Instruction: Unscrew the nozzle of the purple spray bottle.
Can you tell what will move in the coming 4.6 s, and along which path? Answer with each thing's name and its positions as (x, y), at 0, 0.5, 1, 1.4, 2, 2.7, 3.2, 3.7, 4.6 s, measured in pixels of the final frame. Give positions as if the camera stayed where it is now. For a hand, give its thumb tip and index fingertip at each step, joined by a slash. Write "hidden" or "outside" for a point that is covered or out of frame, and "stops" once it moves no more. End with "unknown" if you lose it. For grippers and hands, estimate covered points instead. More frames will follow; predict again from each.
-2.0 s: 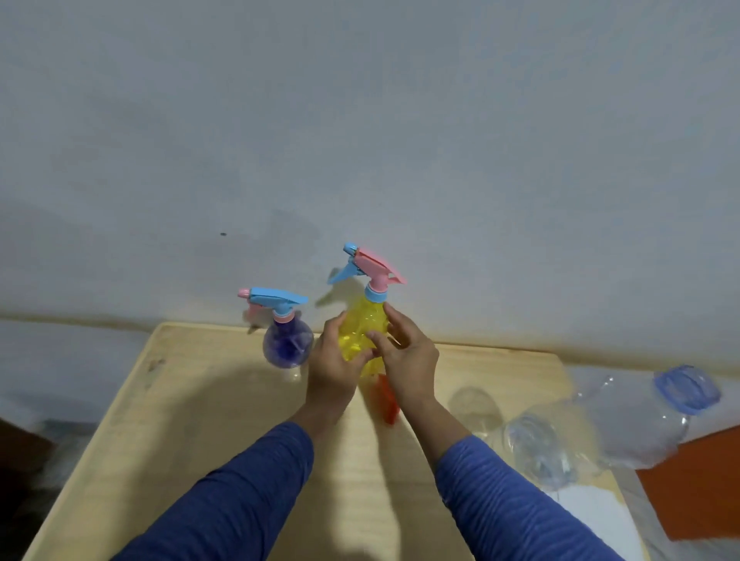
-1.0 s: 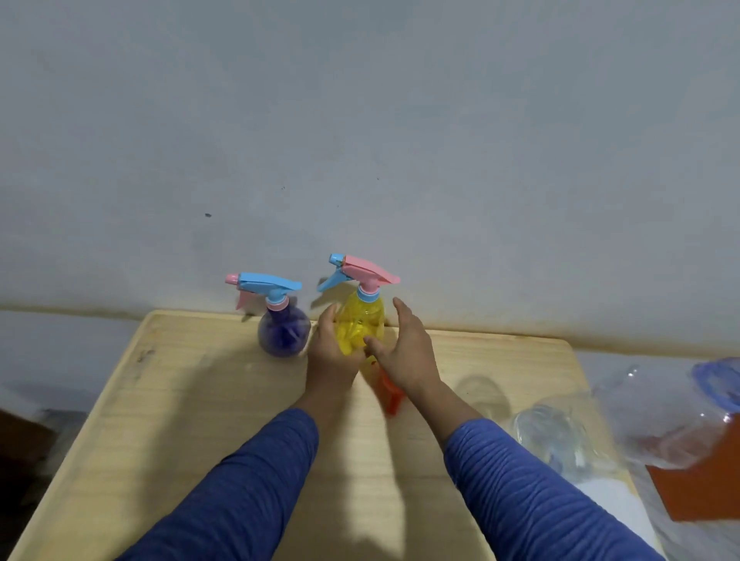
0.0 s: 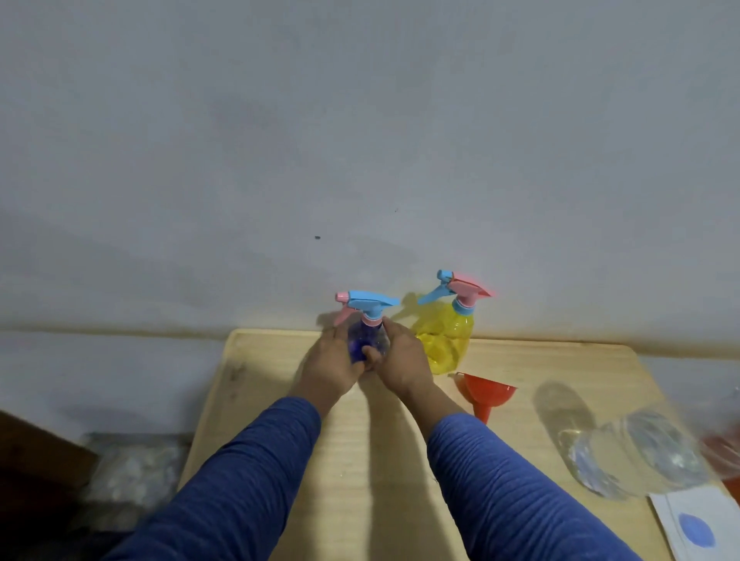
purple spray bottle: (367, 341) (373, 354) (457, 459) (490, 488) (502, 498) (504, 500) (497, 496) (499, 497) (494, 490)
blue spray nozzle with pink trigger: (370, 303) (375, 306) (476, 408) (510, 452) (529, 469) (530, 469) (536, 467) (532, 464) (527, 469)
left hand: (365, 359)/(354, 321) (375, 372)/(364, 336) (471, 489)/(452, 433) (499, 513)/(479, 456) (531, 522)/(502, 471) (546, 526)/(509, 477) (535, 526)/(502, 470) (537, 520)/(506, 474) (526, 520)/(497, 467)
right hand: (367, 351)/(373, 325) (375, 347)/(379, 326) (468, 455)/(470, 426) (502, 489)/(506, 459) (520, 483)/(504, 435) (523, 479)/(518, 434) (515, 488)/(517, 445) (512, 479)/(514, 437) (510, 486)/(505, 426)

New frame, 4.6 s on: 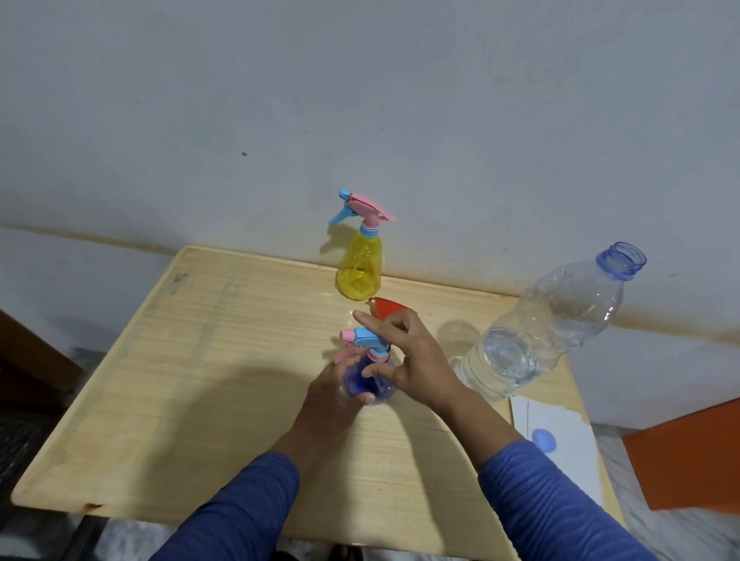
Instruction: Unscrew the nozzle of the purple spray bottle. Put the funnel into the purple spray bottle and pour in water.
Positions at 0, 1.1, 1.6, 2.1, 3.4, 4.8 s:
blue spray nozzle with pink trigger: (370, 339) (369, 337) (370, 345) (377, 243) (421, 341) (435, 369)
right hand: (367, 362)/(360, 306) (367, 360)/(360, 304) (375, 353)/(362, 309) (376, 270)/(389, 217) (418, 342)/(440, 324) (406, 329)/(405, 315)

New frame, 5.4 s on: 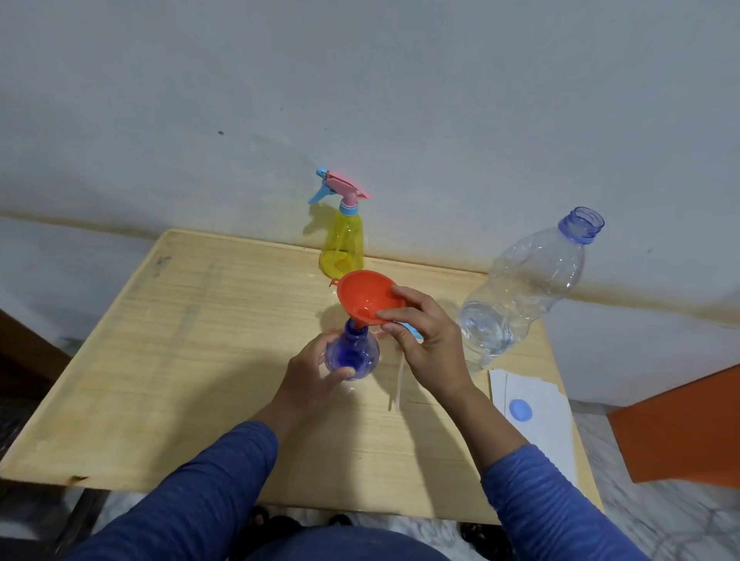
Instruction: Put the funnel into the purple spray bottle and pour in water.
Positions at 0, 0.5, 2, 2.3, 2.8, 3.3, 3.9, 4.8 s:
red funnel: (368, 297) (359, 309) stops
clear plastic water bottle: (521, 289) (521, 289) (479, 326) (480, 328) (479, 324) (479, 323) (512, 299) (516, 303)
right hand: (387, 324)/(380, 312) (409, 316)/(422, 285) (465, 347)/(431, 266) (472, 351)/(423, 278) (481, 345)/(417, 280) (479, 343)/(417, 279) (482, 304)/(503, 203) (489, 301)/(603, 260)

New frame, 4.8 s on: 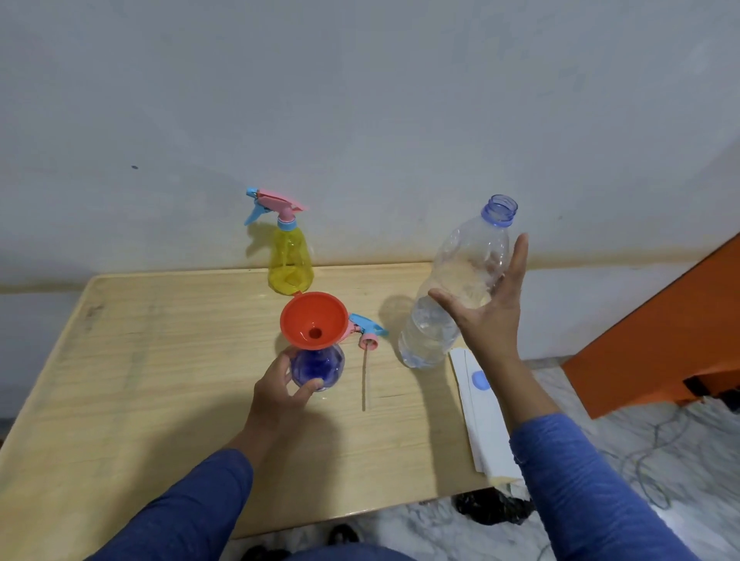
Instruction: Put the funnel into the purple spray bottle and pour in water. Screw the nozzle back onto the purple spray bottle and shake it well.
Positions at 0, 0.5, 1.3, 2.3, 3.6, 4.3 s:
blue spray nozzle with pink trigger: (367, 327) (367, 327) (367, 327) (367, 327) (361, 299) (337, 242)
red funnel: (314, 320) (314, 320) (310, 311) (320, 298) stops
right hand: (432, 288)/(518, 234) (339, 351)/(348, 314) (333, 325)/(326, 315) (336, 294)/(328, 290) (364, 315)/(375, 297) (329, 261)/(362, 212)

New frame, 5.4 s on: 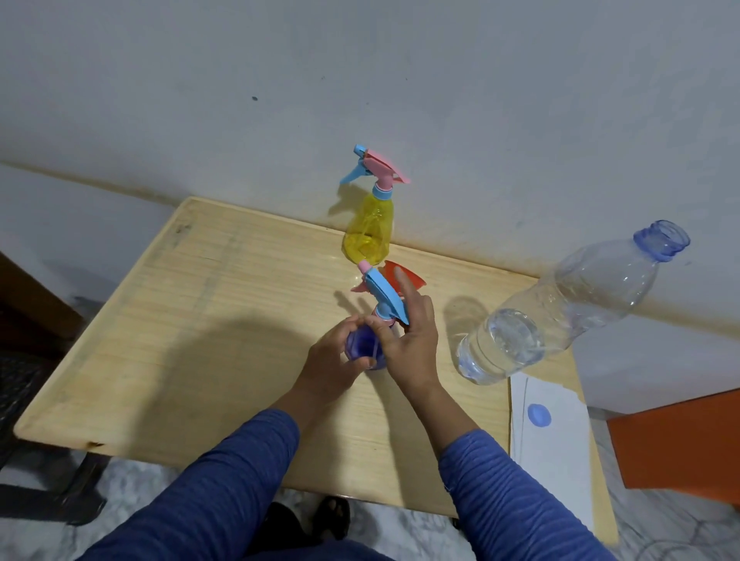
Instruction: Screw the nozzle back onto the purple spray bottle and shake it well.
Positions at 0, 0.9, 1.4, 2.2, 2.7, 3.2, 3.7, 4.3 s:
blue spray nozzle with pink trigger: (384, 294) (396, 289) (397, 290) (400, 294) (399, 297) stops
right hand: (369, 316)/(398, 268) (376, 317)/(374, 280) (375, 319)/(381, 284) (379, 318)/(384, 285) (380, 316)/(374, 293) (374, 312)/(380, 284) (369, 313)/(391, 276) (377, 317)/(412, 272)

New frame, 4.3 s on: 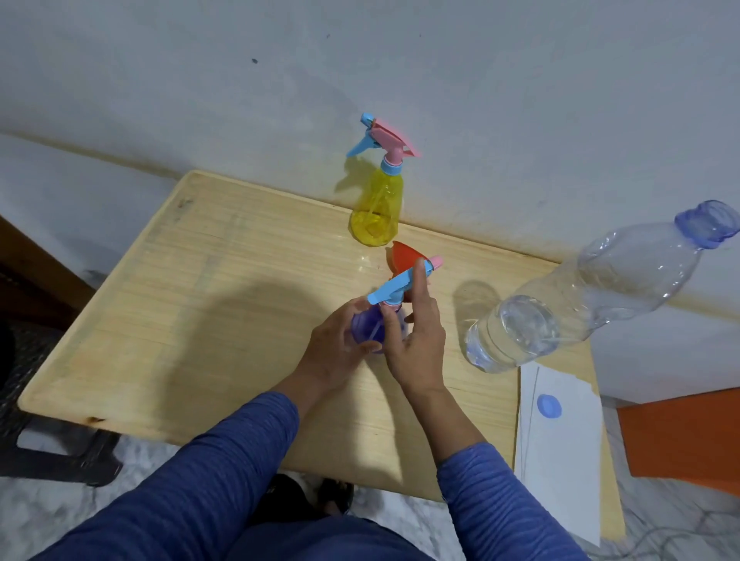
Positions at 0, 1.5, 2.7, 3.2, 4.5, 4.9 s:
purple spray bottle: (375, 326) (387, 332) (394, 364) (373, 346) (314, 217) (289, 187)
blue spray nozzle with pink trigger: (400, 285) (412, 246) (367, 280) (380, 252) (324, 139) (301, 135)
left hand: (380, 341)/(370, 303) (356, 351)/(339, 310) (231, 350)/(221, 339) (310, 339)/(303, 321) (312, 239)/(294, 208) (292, 200)/(277, 183)
right hand: (381, 301)/(419, 255) (391, 256)/(422, 203) (366, 265)/(350, 263) (385, 243)/(367, 229) (318, 208)/(340, 163) (295, 184)/(310, 156)

